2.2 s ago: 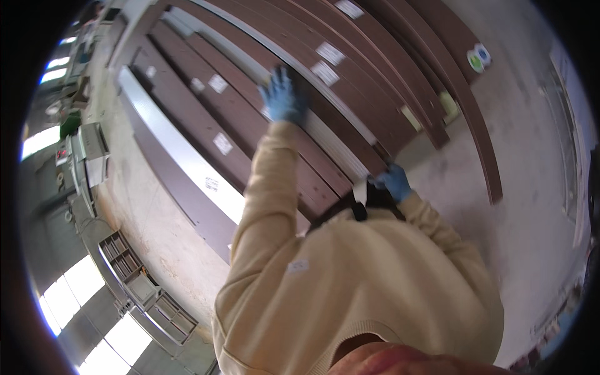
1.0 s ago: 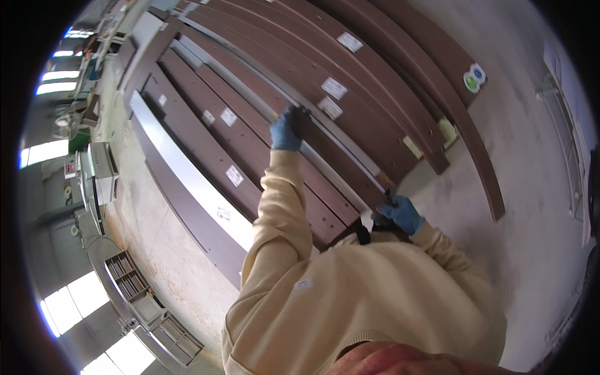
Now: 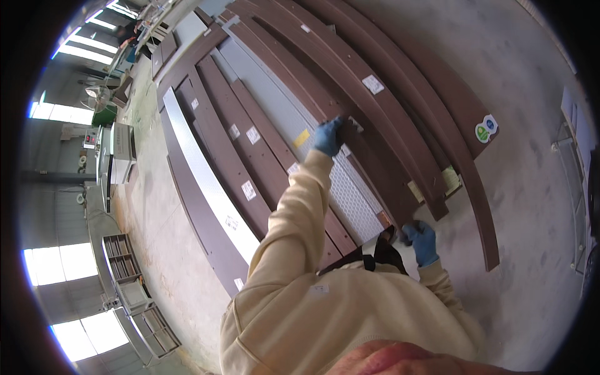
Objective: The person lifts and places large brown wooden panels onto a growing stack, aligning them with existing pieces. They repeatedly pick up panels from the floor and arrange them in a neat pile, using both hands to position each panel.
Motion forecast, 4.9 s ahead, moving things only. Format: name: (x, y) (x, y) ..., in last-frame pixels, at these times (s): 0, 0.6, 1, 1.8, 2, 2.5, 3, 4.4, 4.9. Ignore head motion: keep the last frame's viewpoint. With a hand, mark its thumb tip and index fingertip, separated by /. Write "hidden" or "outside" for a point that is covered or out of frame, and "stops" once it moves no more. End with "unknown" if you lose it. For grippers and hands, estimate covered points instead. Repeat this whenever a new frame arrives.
brown wooden strip with drilled holes: (330, 109) (356, 104) stops
brown wooden strip with white label: (353, 123) (353, 123) (353, 123) (350, 122) (349, 122) (348, 119) (348, 119) (319, 130) (314, 142)
brown wooden strip with white label: (341, 135) (341, 135) (341, 135) (341, 135) (338, 135) (336, 134) (329, 133) (336, 139) (336, 139)
left hand: (340, 114)/(342, 111) (366, 139)/(349, 116) (369, 123)/(347, 102) (366, 128)/(344, 107) (361, 136)/(340, 114) (358, 143)/(340, 120) (358, 146)/(344, 120) (321, 129)/(327, 125) (320, 148)/(315, 149)
right hand: (406, 225)/(406, 225) (420, 215)/(420, 216) (420, 196)/(416, 203) (413, 206)/(411, 210) (415, 201)/(414, 205) (412, 204)/(411, 205) (410, 197)/(408, 206) (392, 231)/(392, 225) (386, 237)/(383, 234)

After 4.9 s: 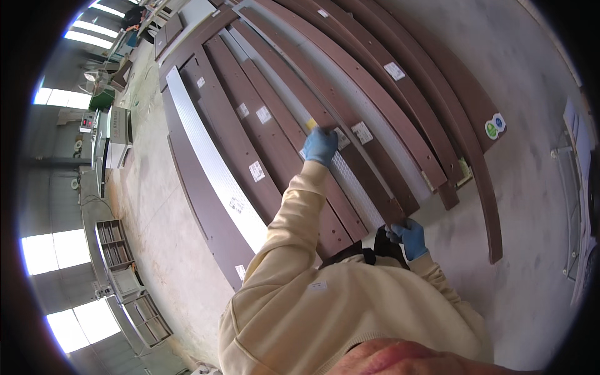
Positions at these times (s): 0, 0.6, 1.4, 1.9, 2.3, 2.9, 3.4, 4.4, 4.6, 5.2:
brown wooden strip with drilled holes: (372, 92) (372, 92) (372, 92) (372, 92) (374, 94) (373, 98) (356, 99) stops
plain brown wooden strip: (396, 101) (396, 101) (396, 101) (396, 101) (398, 104) (398, 103) (390, 104) (320, 134) (317, 132) (327, 148)
left hand: (332, 132)/(326, 133) (342, 137)/(319, 117) (339, 134)/(318, 115) (339, 134)/(316, 116) (389, 123)/(379, 93) (398, 128)/(394, 101) (380, 97)/(364, 87) (317, 136)/(315, 139) (315, 135)/(311, 140) (332, 142)/(308, 121)
right hand: (395, 225)/(392, 222) (395, 216)/(390, 220) (389, 212)/(389, 224) (409, 216)/(410, 224) (445, 206)/(450, 205) (449, 199)/(446, 198) (452, 204)/(447, 202) (385, 233)/(382, 233) stops

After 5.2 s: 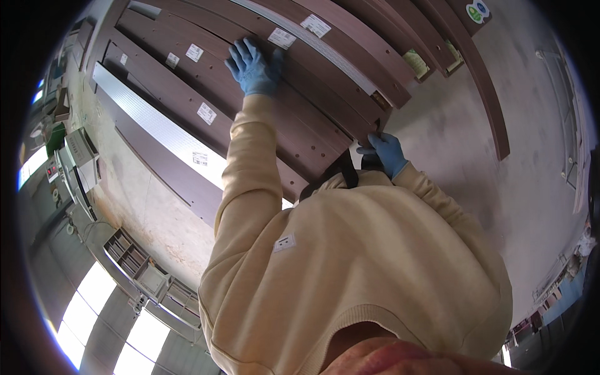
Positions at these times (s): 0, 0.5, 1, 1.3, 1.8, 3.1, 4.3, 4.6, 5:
plain brown wooden strip: (278, 59) (267, 56) (256, 50) (257, 39) outside outside stops
long brown wooden strip: (453, 28) (453, 28) (453, 28) (453, 28) (453, 28) outside outside outside outside
left hand: (281, 51)/(246, 38) (279, 50)/(246, 38) (261, 44)/(225, 46) (252, 40)/(253, 39) outside outside (241, 134)/(208, 145) (244, 143)/(208, 154) (247, 151)/(212, 153)
right hand: (368, 134)/(365, 136) (366, 130)/(362, 130) (369, 138)/(364, 134) (378, 141)/(374, 135) (412, 118)/(408, 114) (473, 116)/(491, 92) (453, 59)/(467, 42) (456, 56)/(466, 41) (308, 173)/(303, 161)

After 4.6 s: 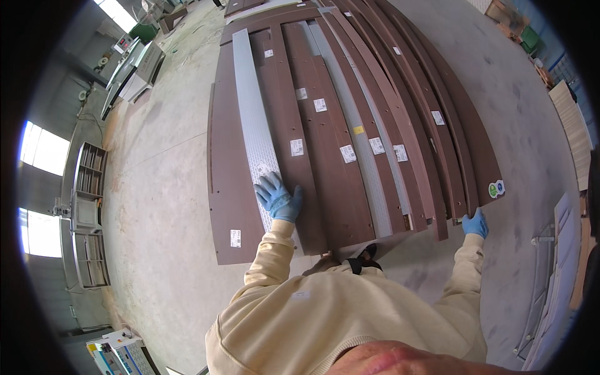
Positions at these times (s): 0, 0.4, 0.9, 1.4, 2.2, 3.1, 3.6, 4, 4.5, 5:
long brown wooden strip: (454, 114) (460, 137) stops
light grey patterned panel: (253, 120) (253, 120) (253, 120) (258, 122) (263, 115) (315, 109) (319, 125) (322, 136) (313, 113) (313, 113)
left hand: (298, 189)/(270, 172) (297, 196)/(275, 174) (295, 196)/(269, 177) (295, 192)/(262, 169) (273, 157)/(276, 161) (324, 156)/(326, 164) (330, 185)/(321, 158) stops
right hand: (467, 216)/(479, 207) (340, 236)/(343, 225) (323, 251)/(324, 238) (315, 259)/(323, 240) (315, 226)/(317, 236) (358, 228)/(364, 239) (351, 231)/(361, 233) (347, 247)/(361, 243) (344, 258)/(353, 234) (340, 249)/(344, 228)

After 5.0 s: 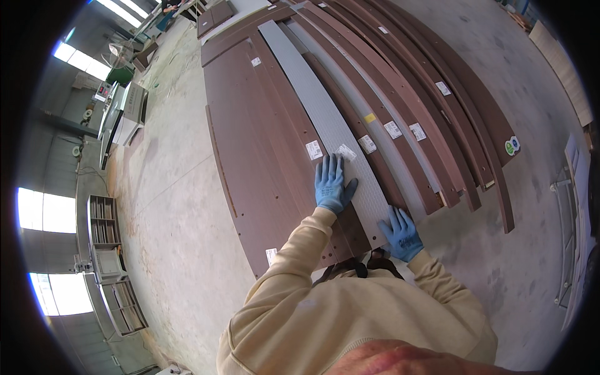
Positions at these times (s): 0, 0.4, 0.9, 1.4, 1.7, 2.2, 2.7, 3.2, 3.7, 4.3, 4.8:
left hand: (356, 181)/(340, 156) (357, 181)/(339, 156) (357, 180)/(338, 155) (354, 180)/(337, 156) (354, 181)/(337, 157) (334, 177)/(316, 154) (341, 179)/(324, 155) (342, 179)/(325, 155) unknown
right hand: (381, 242)/(381, 221) (382, 242)/(379, 217) (372, 189)/(377, 169) (355, 166)/(360, 147) (354, 167)/(360, 149) (353, 167)/(359, 149) (353, 167)/(359, 150) (355, 168)/(361, 148) (472, 178)/(489, 169) (497, 204)/(508, 190) (474, 216)/(490, 197)

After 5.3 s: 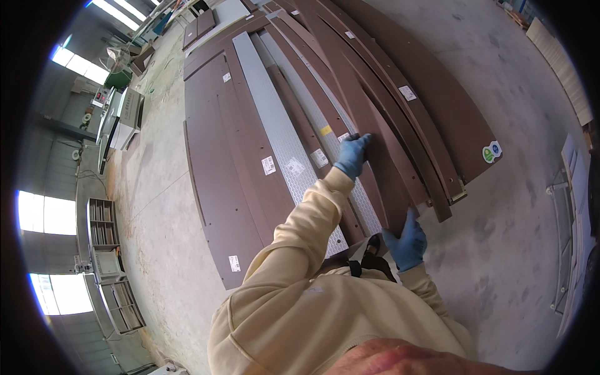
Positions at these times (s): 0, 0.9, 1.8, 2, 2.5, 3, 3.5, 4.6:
long brown wooden strip: (360, 108) (317, 144) (314, 147) (314, 145) (319, 150) (313, 143) (311, 142) (307, 133)
left hand: (368, 134)/(369, 134) (322, 149)/(315, 139) (324, 160)/(315, 138) (324, 159)/(314, 137) (324, 159)/(314, 137) (322, 158)/(311, 137) (323, 159)/(309, 138) (330, 153)/(317, 134)
right hand: (385, 232)/(411, 207) (345, 229)/(363, 206) (362, 243)/(359, 243) (360, 241)/(359, 242) (362, 238)/(356, 247) (363, 237)/(355, 247) (359, 239)/(353, 249) (447, 193)/(467, 181)

